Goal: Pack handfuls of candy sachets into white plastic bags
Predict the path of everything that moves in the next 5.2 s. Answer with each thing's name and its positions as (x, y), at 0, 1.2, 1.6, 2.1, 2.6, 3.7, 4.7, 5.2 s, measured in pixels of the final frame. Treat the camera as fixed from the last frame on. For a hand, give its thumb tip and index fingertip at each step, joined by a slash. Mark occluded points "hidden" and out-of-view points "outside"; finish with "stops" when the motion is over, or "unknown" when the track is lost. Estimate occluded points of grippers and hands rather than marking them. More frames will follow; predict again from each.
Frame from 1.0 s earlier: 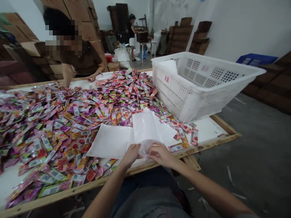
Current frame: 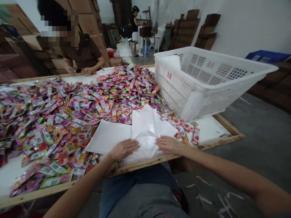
white plastic bag: (145, 133) (41, 110) outside stops
white plastic bag: (108, 137) (108, 137) (118, 143) (147, 124) (152, 126) (156, 120) stops
handful of candy sachets: hidden hidden hidden hidden hidden hidden (101, 121) (80, 126)
left hand: (133, 151)/(139, 148) outside/(1, 131) (91, 158)/(88, 147) (118, 168)/(105, 150) (121, 143)/(116, 134) (102, 132)/(104, 130) (100, 125)/(98, 127) (86, 126)/(81, 130)
right hand: (159, 149)/(157, 149) (141, 150)/(142, 149) (130, 135)/(130, 123) (153, 116)/(154, 108) (149, 120)/(147, 117) (119, 127)/(120, 123) (110, 119)/(115, 117) (105, 118)/(109, 118)

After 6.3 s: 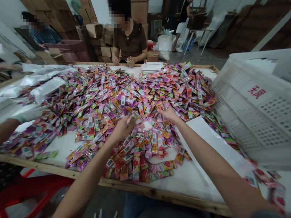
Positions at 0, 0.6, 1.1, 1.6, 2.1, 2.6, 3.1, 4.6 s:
handful of candy sachets: (131, 120) (138, 118) (129, 146) (117, 144) (139, 167) (133, 175) (135, 142) (148, 147)
left hand: (135, 123)/(134, 122) (140, 121)/(137, 119) (129, 153)/(125, 150) (124, 148)/(121, 143) (141, 171)/(136, 170) (134, 182)/(137, 175) (139, 151)/(138, 140) (150, 153)/(150, 146)
right hand: (157, 111)/(159, 110) (152, 115)/(156, 115) (154, 139)/(158, 137) (170, 134)/(172, 130) (159, 145)/(164, 138) (175, 153)/(173, 146) (160, 129)/(160, 121) (170, 139)/(169, 135)

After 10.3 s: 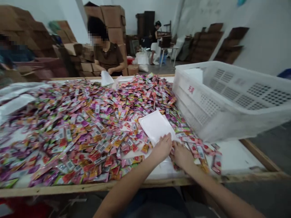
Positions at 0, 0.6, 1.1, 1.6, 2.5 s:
white plastic bag: (158, 129) (156, 125) (159, 126) (150, 129) (156, 133)
handful of candy sachets: (174, 151) (169, 154) (168, 147) (164, 151) (169, 150)
left hand: (171, 144)/(172, 141) (168, 145)/(167, 142) (162, 146)/(163, 147) (158, 152)/(158, 150) (164, 157)/(166, 158)
right hand: (171, 150)/(172, 145) (167, 145)/(166, 142) (165, 149)/(166, 141) (159, 159)/(163, 143) (166, 159)/(165, 142)

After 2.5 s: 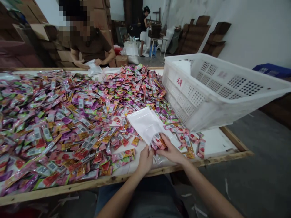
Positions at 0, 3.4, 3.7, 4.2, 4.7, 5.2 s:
white plastic bag: (146, 126) (143, 144) (143, 145) (140, 157) (141, 153) (150, 153)
left hand: (154, 148)/(157, 149) (142, 166)/(142, 163) (145, 169)/(146, 174) (124, 175)/(126, 178) (125, 181)/(133, 177) (135, 159)/(136, 155)
right hand: (156, 150)/(156, 134) (146, 166)/(144, 167) (148, 174)/(146, 175) (203, 189)/(198, 190) (160, 173)/(156, 175) (155, 148)/(154, 153)

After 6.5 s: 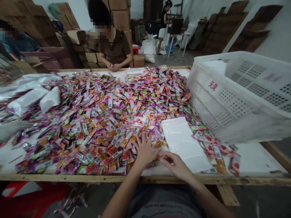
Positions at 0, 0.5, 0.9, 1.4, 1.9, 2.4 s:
left hand: (159, 150)/(150, 135) (158, 161)/(152, 144) (140, 116)/(137, 110) (137, 123)/(136, 117) (139, 129)/(139, 127) (140, 118)/(135, 117)
right hand: (161, 159)/(159, 157) (168, 158)/(163, 148) (170, 121)/(168, 119) (156, 122)/(155, 117) (160, 122)/(159, 121) (148, 117)/(151, 113)

